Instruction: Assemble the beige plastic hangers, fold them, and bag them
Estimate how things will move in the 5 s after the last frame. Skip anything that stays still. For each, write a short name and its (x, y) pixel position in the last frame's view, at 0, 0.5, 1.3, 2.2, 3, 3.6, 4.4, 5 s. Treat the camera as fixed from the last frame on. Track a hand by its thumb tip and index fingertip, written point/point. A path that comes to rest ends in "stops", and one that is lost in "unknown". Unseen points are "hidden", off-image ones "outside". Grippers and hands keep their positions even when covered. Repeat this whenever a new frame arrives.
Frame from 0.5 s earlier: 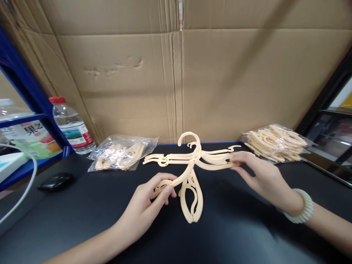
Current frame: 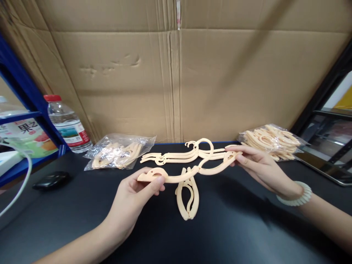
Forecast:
beige plastic folding hanger: (188, 197) (188, 197) (188, 197) (188, 197) (186, 188) stops
beige plastic folding hanger: (195, 170) (194, 217) (197, 215) (195, 217) (209, 187) stops
beige plastic folding hanger: (190, 159) (190, 159) (190, 159) (190, 159) (190, 159) (190, 159) (196, 151) (196, 141)
left hand: (166, 177)/(164, 181) (186, 195)/(187, 203) (192, 204)/(193, 202) (193, 205)/(187, 205) (184, 234)/(204, 216) (180, 232)/(204, 215) (174, 225)/(199, 220) (162, 179)/(147, 156)
right hand: (236, 157)/(226, 150) (212, 215)/(206, 211) (213, 234)/(194, 218) (214, 249)/(201, 236) (213, 201)/(202, 185) (228, 160)/(221, 154) (228, 158)/(228, 162) (234, 159)/(226, 154)

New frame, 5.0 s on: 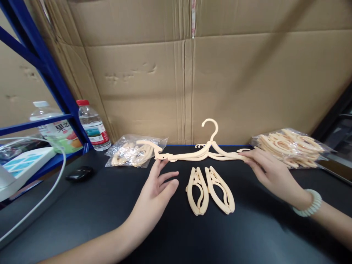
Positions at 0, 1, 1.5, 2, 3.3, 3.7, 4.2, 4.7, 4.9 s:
beige plastic folding hanger: (211, 142) (203, 159) (208, 169) (212, 205) (208, 207) (209, 209) (236, 172) (238, 182) (238, 184)
left hand: (177, 177)/(162, 155) (185, 178)/(182, 174) (180, 172)/(175, 165) (200, 192)/(196, 191) (201, 196)/(199, 191) (202, 200)/(200, 194) (193, 203)/(198, 182) (189, 200)/(192, 176) (190, 205)/(196, 181)
right hand: (247, 162)/(239, 156) (253, 167)/(233, 160) (248, 164)/(242, 155) (230, 204)/(223, 197) (241, 251)/(211, 205) (243, 259)/(210, 210) (242, 174)/(228, 167) (239, 185)/(235, 183) (244, 190)/(239, 183)

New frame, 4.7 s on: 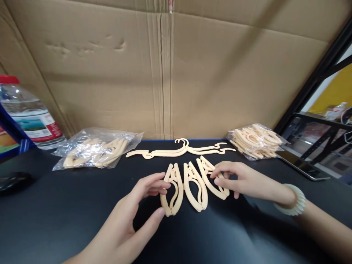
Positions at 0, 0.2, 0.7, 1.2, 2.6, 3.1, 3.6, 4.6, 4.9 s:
beige plastic folding hanger: (172, 189) (171, 190) (169, 186) (167, 184) (165, 178) (162, 180) stops
beige plastic folding hanger: (195, 187) (195, 187) (193, 188) (198, 196) (184, 176) stops
beige plastic folding hanger: (213, 178) (213, 180) (209, 181) (216, 188) (209, 177) (208, 181) (206, 180) stops
left hand: (159, 205)/(164, 176) (161, 210)/(169, 181) outside/(193, 218) outside/(195, 216) (173, 242)/(189, 204) (173, 246)/(187, 206) (171, 244)/(187, 204) (160, 203)/(169, 191) (159, 203)/(169, 190)
right hand: (213, 181)/(210, 178) (219, 185)/(214, 178) (226, 224)/(201, 199) (234, 226)/(208, 203) (204, 189)/(199, 174) (217, 210)/(198, 178) (211, 207)/(194, 189) (217, 160)/(210, 152) (215, 159)/(214, 161)

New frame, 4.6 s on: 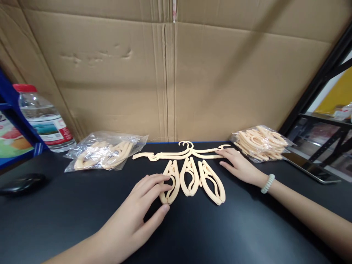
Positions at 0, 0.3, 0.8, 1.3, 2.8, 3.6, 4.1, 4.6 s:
beige plastic folding hanger: (191, 153) (191, 153) (204, 132) (182, 165) (195, 203) (188, 209) (192, 212) (192, 218)
left hand: (166, 204)/(175, 192) (165, 204)/(175, 191) (156, 185)/(154, 164) (165, 197)/(171, 185) (162, 184)/(158, 176) (177, 205)/(173, 202) (183, 221)/(190, 212) (182, 207)/(179, 205)
right hand: (221, 162)/(214, 154) (219, 161)/(218, 163) (230, 151)/(228, 149) (221, 169)/(210, 163) (223, 162)/(217, 150) (212, 226)/(198, 215) (216, 225)/(198, 206) (215, 251)/(194, 227)

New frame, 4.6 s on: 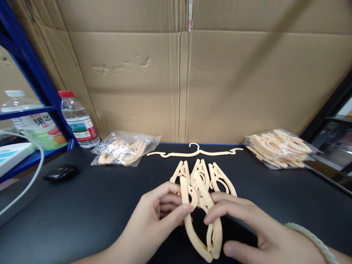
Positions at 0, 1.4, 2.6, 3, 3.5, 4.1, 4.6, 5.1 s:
beige plastic folding hanger: (203, 216) (227, 171) (243, 186) stops
beige plastic folding hanger: (199, 152) (199, 152) (203, 151) (210, 145) (216, 141) (202, 158) (195, 160) (196, 159)
left hand: (194, 204)/(191, 202) (184, 203)/(193, 191) (183, 200)/(192, 193) (177, 196)/(185, 190) (172, 180)/(170, 166) (176, 189)/(169, 162) (176, 181)/(176, 175) (173, 181)/(170, 172)
right hand: (226, 250)/(206, 224) (237, 182)/(221, 166) (230, 157)/(225, 154) (240, 154)/(238, 156) (251, 151)/(249, 152) (237, 165)/(231, 162) (238, 166)/(235, 164) (249, 163)/(237, 159)

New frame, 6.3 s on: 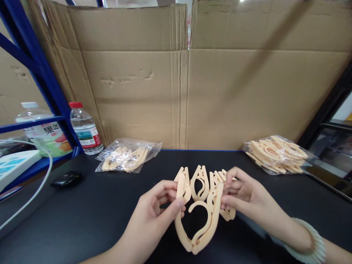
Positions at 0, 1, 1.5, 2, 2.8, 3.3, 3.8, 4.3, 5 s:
beige plastic folding hanger: (181, 178) (181, 178) (181, 178) (181, 178) (181, 178) (181, 178) (181, 178) (182, 187) (184, 159)
beige plastic folding hanger: (200, 183) (200, 183) (200, 183) (200, 183) (200, 183) (200, 183) (200, 183) (201, 183) (198, 158)
beige plastic folding hanger: (217, 183) (217, 183) (217, 183) (217, 183) (217, 183) (217, 183) (217, 183) (221, 196) (213, 162)
beige plastic folding hanger: (228, 183) (228, 183) (228, 183) (228, 183) (228, 183) (228, 183) (228, 183) (238, 189) (224, 160)
beige plastic folding hanger: (199, 216) (199, 221) (202, 219) (200, 216) (200, 231) (167, 192) (161, 189) (160, 185) (169, 158)
left hand: (188, 197)/(186, 194) (193, 208)/(190, 211) (196, 209)/(194, 211) (193, 200)/(186, 203) (199, 215)/(190, 216) (171, 177)/(165, 175) (162, 174)/(161, 176) (194, 237)/(197, 198) (194, 179)/(195, 163)
right hand: (221, 198)/(228, 189) (220, 238)/(197, 219) (221, 228)/(200, 212) (223, 223)/(208, 209) (225, 256)/(199, 219) (229, 198)/(218, 179) (229, 193)/(218, 184) (215, 225)/(202, 192) (203, 173)/(198, 159)

